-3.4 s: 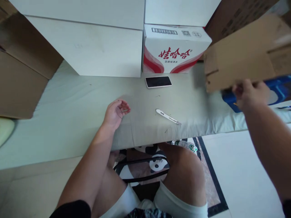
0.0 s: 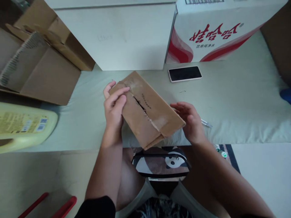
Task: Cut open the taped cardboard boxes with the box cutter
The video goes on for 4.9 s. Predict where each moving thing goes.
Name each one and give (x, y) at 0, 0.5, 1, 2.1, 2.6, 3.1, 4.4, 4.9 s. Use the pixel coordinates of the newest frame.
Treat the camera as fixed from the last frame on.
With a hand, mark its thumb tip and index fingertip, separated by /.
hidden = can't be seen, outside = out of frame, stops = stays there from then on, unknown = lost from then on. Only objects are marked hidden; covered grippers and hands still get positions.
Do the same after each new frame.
small taped brown cardboard box: (148, 110) (164, 97) (148, 108) (163, 108) (161, 108) (160, 108) (161, 110) (160, 111)
white box cutter: (205, 123) (205, 123) (205, 123) hidden (164, 108) (164, 109) (179, 117) (185, 120)
left hand: (124, 94)/(124, 90) (114, 91)/(131, 90) (123, 97)/(119, 82) (139, 103)/(139, 93) (138, 103)/(140, 93) (138, 103)/(140, 95) (136, 105)/(134, 92) (128, 107)/(121, 89)
right hand: (188, 115)/(175, 104) (190, 113)/(172, 100) (167, 129)/(160, 119) unknown

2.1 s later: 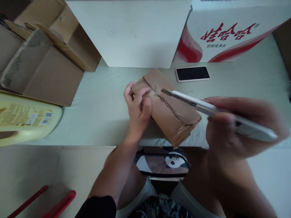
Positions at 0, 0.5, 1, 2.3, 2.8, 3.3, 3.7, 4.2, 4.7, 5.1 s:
small taped brown cardboard box: (167, 108) (161, 109) (160, 108) (161, 111) (160, 112) (160, 114) (160, 113) (154, 118) (148, 114) (149, 110)
white box cutter: hidden (172, 107) (173, 109) (189, 118) (195, 121) (193, 119) (209, 103) (182, 104) hidden hidden
left hand: (149, 100)/(148, 90) (148, 101)/(149, 91) (148, 101)/(149, 93) (145, 102)/(144, 89) (138, 104)/(131, 85) (133, 102)/(129, 87) (134, 99)/(130, 88) (111, 91)/(120, 99) (88, 91)/(114, 96) (87, 86)/(110, 95)

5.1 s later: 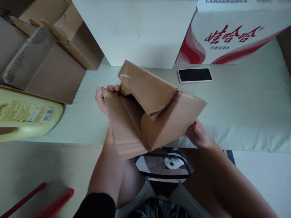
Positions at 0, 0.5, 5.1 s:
small taped brown cardboard box: (151, 110) (171, 91) hidden
left hand: (89, 84)/(112, 93) (141, 91)/(134, 81) (136, 88)/(136, 95)
right hand: (193, 126)/(177, 118) (179, 122)/(187, 108) unknown

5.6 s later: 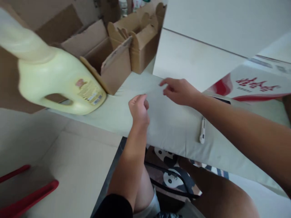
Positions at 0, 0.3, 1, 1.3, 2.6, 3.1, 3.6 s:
taped brown cardboard box with torn flap: (104, 61) (104, 61) (196, 117) (184, 121) (167, 119) (195, 98) (171, 116)
left hand: (146, 95)/(138, 107) (131, 94)/(123, 107) (152, 85)/(158, 83) (182, 86)/(184, 90) (170, 95)/(170, 93) (188, 98)/(183, 112) unknown
right hand: (167, 91)/(160, 86) (112, 74)/(97, 60) (238, 151)/(229, 130) (221, 153)/(236, 125) (218, 136)/(203, 124) (223, 141)/(227, 123) (209, 144)/(203, 133)

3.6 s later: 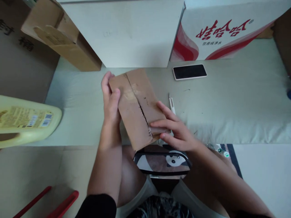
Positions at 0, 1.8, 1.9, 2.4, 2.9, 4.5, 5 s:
taped brown cardboard box with torn flap: (139, 109) (161, 111) (160, 111) (159, 111) (159, 111) (155, 113) (144, 109)
white box cutter: (172, 105) hidden (187, 114) (174, 114) (169, 115) (176, 97) (176, 101)

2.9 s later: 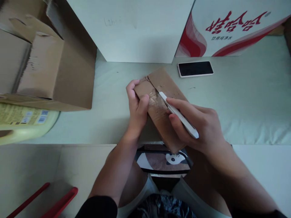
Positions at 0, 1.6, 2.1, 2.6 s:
taped brown cardboard box with torn flap: (164, 109) (159, 111) (147, 106) (160, 90)
white box cutter: (178, 114) (181, 95) (183, 99) hidden
left hand: (147, 92)/(139, 82) (127, 86)/(124, 83) (117, 84)/(120, 84) (126, 89)/(127, 90)
right hand: (172, 115)/(162, 104) (175, 112)/(175, 99) (172, 121)/(162, 108) (176, 127)/(198, 91)

